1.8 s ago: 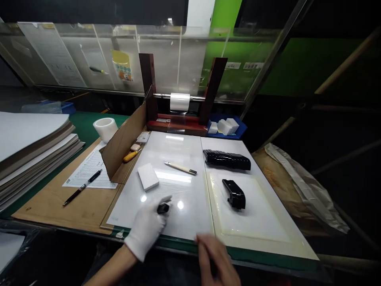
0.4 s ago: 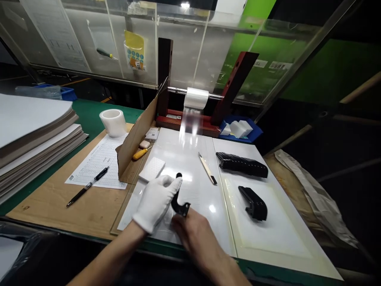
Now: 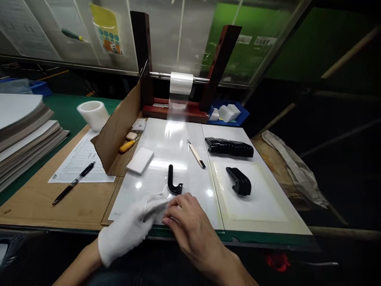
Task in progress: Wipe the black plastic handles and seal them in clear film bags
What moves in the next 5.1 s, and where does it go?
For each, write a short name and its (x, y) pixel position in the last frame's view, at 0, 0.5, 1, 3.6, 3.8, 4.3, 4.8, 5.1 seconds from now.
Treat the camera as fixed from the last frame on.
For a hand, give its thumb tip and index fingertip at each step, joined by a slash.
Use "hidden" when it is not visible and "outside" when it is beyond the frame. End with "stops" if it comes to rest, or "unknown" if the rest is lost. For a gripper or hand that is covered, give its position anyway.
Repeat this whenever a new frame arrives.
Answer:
black plastic handle: hidden hidden hidden (147, 245) (145, 249) (153, 233) (146, 248) (153, 229)
white sponge block: (141, 160) (141, 160) (141, 160) (164, 222) (159, 230) (176, 206) (155, 226) (179, 210)
left hand: (164, 207)/(173, 203) (169, 164)/(165, 163) (203, 192)/(201, 189) (153, 245)/(155, 226) (152, 244)/(156, 225) (152, 241)/(156, 223) (137, 222)/(150, 213) (140, 219)/(157, 213)
right hand: (167, 218)/(164, 224) (184, 169)/(186, 164) (236, 212)/(231, 212) (131, 284)/(128, 263) (139, 272)/(140, 245) (170, 222)/(161, 210) (163, 234)/(150, 221) (167, 233)/(158, 215)

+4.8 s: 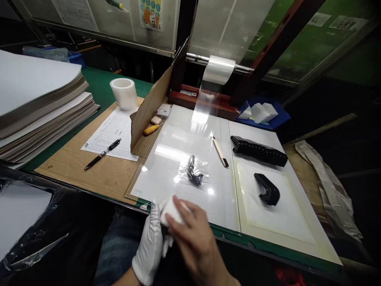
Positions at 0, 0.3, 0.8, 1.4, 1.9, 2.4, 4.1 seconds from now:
black plastic handle: (164, 229) (172, 213) (176, 225) (170, 211) (176, 220) (174, 221) hidden
white sponge block: (173, 211) (197, 201) (204, 234) (195, 221) (196, 204) (194, 204) (159, 208)
left hand: (160, 204)/(168, 198) (163, 201)/(175, 199) (168, 208)/(177, 208) (163, 195)/(169, 196) (179, 212)/(184, 225) (179, 211)/(181, 232) unknown
right hand: (184, 221)/(173, 206) (187, 221)/(181, 202) (200, 221)/(189, 209) (189, 214)/(183, 200) (195, 218)/(185, 200) (193, 219)/(184, 200) (170, 221)/(158, 205)

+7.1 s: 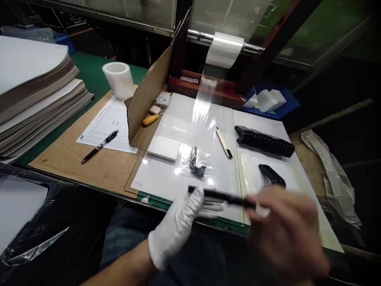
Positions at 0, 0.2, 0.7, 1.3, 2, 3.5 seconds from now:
black plastic handle: (194, 166) (194, 166) (194, 166) (188, 192) stops
black plastic handle: (223, 197) (213, 152) (202, 145) (200, 170) stops
slim utility knife: (224, 143) (224, 143) (224, 143) (224, 143) (227, 131) (219, 137)
roll of clear film tubing: (225, 50) (225, 50) (225, 50) (235, 41) (229, 43) (229, 43)
clear film bag: (198, 159) (197, 159) (198, 158) (194, 183) (198, 180) (197, 180)
left hand: (202, 182)/(217, 184) (191, 179)/(193, 162) (184, 171)/(186, 168) (184, 190)/(180, 194) (199, 159)/(200, 132) (202, 150)/(203, 149)

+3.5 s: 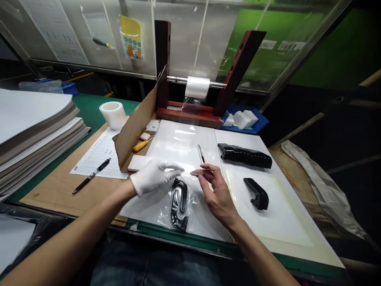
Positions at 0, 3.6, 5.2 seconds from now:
white sponge block: (140, 164) (140, 164) (167, 214)
right hand: (200, 177)/(198, 169) (256, 199)/(266, 193) (167, 223)/(160, 200)

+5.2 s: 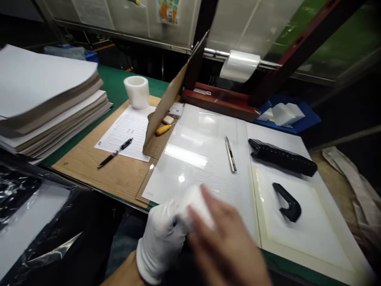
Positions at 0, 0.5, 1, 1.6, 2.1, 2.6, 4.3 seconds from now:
black plastic handle: hidden (170, 242) (176, 227) (170, 233) (166, 246) (171, 236) hidden
white sponge block: (198, 208) (193, 228) (204, 205) (193, 220) (176, 224) (183, 219) (202, 218)
left hand: (192, 210)/(196, 203) (185, 232)/(187, 212) (177, 235)/(178, 215) (176, 233)/(180, 215) (160, 210)/(176, 208) (165, 209)/(178, 202) unknown
right hand: (208, 223)/(204, 198) (196, 241)/(186, 225) (194, 231)/(184, 216) (193, 227)/(184, 213) (188, 227)/(173, 214) (197, 229)/(181, 211) (196, 230)/(193, 206)

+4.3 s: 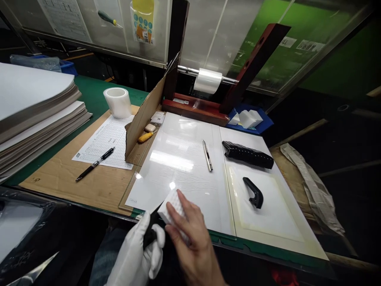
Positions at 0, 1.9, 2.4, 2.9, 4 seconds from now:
black plastic handle: hidden (164, 210) (136, 242) (142, 224) outside
white sponge block: (173, 211) (148, 229) (138, 217) (151, 185) (245, 188)
right hand: (173, 225)/(169, 203) (163, 241)/(149, 228) (160, 228)/(147, 211) (159, 200)/(153, 184) unknown

